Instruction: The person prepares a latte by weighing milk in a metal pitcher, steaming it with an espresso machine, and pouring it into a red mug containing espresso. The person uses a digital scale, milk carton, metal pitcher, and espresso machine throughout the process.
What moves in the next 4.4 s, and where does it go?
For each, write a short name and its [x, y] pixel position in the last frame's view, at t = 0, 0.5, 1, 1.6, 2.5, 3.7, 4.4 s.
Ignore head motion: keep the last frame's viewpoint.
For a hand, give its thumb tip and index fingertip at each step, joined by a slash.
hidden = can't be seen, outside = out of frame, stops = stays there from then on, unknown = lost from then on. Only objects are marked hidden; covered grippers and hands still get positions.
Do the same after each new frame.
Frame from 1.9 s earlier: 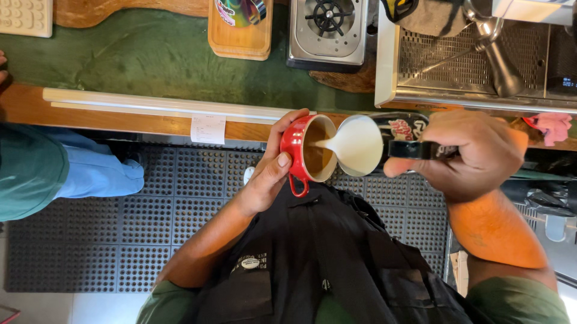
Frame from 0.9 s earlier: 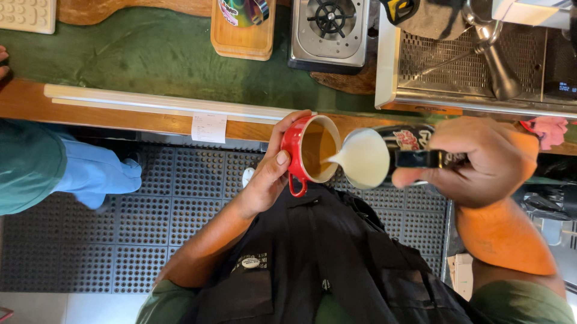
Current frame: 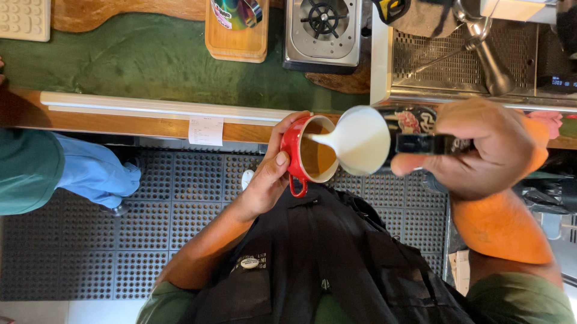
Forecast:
red mug: [309, 149] [310, 150] [310, 149] [310, 150] [307, 149] [301, 139] [292, 137]
black metal milk pitcher with stickers: [380, 140] [379, 139] [382, 161] [379, 163] [382, 137] [366, 135] [349, 133]
left hand: [281, 157]/[303, 114] [280, 159]/[304, 113] [279, 159]/[303, 115] [278, 158]/[303, 114] [271, 159]/[298, 111] [268, 147]/[293, 103] [257, 148]/[283, 100]
right hand: [400, 168]/[431, 129] [400, 165]/[433, 137] [408, 188]/[432, 154] [407, 187]/[433, 148] [426, 157]/[455, 109] [380, 157]/[413, 128] [362, 154]/[398, 121]

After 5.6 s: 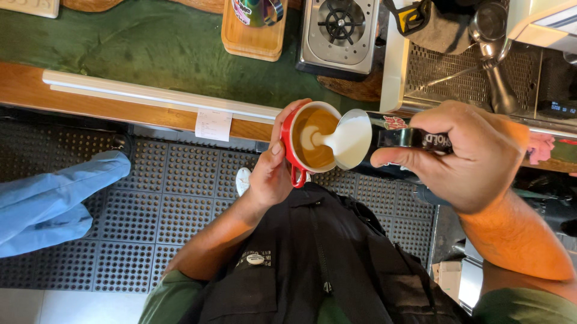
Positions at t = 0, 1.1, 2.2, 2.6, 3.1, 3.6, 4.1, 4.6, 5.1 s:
left hand: [278, 147]/[303, 101] [274, 144]/[299, 105] [268, 151]/[297, 112] [269, 148]/[298, 108] [260, 144]/[300, 127] [261, 142]/[300, 125] [263, 142]/[300, 126] [264, 141]/[301, 124] [268, 143]/[304, 128]
right hand: [377, 162]/[418, 131] [381, 158]/[424, 128] [387, 161]/[427, 136] [366, 165]/[411, 131] [387, 153]/[434, 122] [387, 160]/[429, 134] [378, 160]/[418, 129] [388, 155]/[431, 131] [382, 155]/[423, 132]

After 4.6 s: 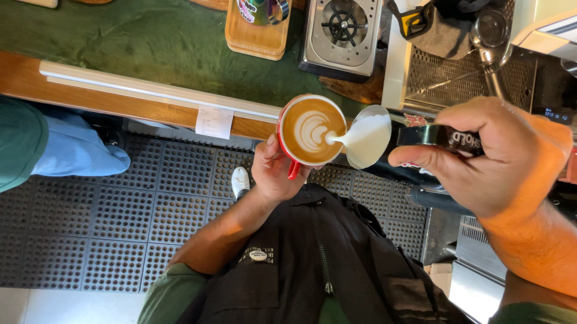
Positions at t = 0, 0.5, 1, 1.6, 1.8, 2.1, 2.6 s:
red mug: [311, 131] [314, 133] [324, 140] [325, 143] [325, 143] [312, 140] [309, 131]
black metal milk pitcher with stickers: [385, 140] [377, 139] [368, 136] [365, 134] [418, 108] [384, 123] [353, 108]
left hand: [270, 138]/[306, 123] [273, 140]/[309, 126] [283, 144]/[319, 129] [289, 146]/[323, 131] [285, 145]/[323, 129] [269, 145]/[304, 121] [270, 134]/[308, 105]
right hand: [398, 152]/[441, 130] [392, 152]/[435, 131] [380, 148]/[427, 124] [393, 144]/[439, 121] [500, 116]/[504, 121] [440, 127]/[434, 137] [372, 126]/[370, 125]

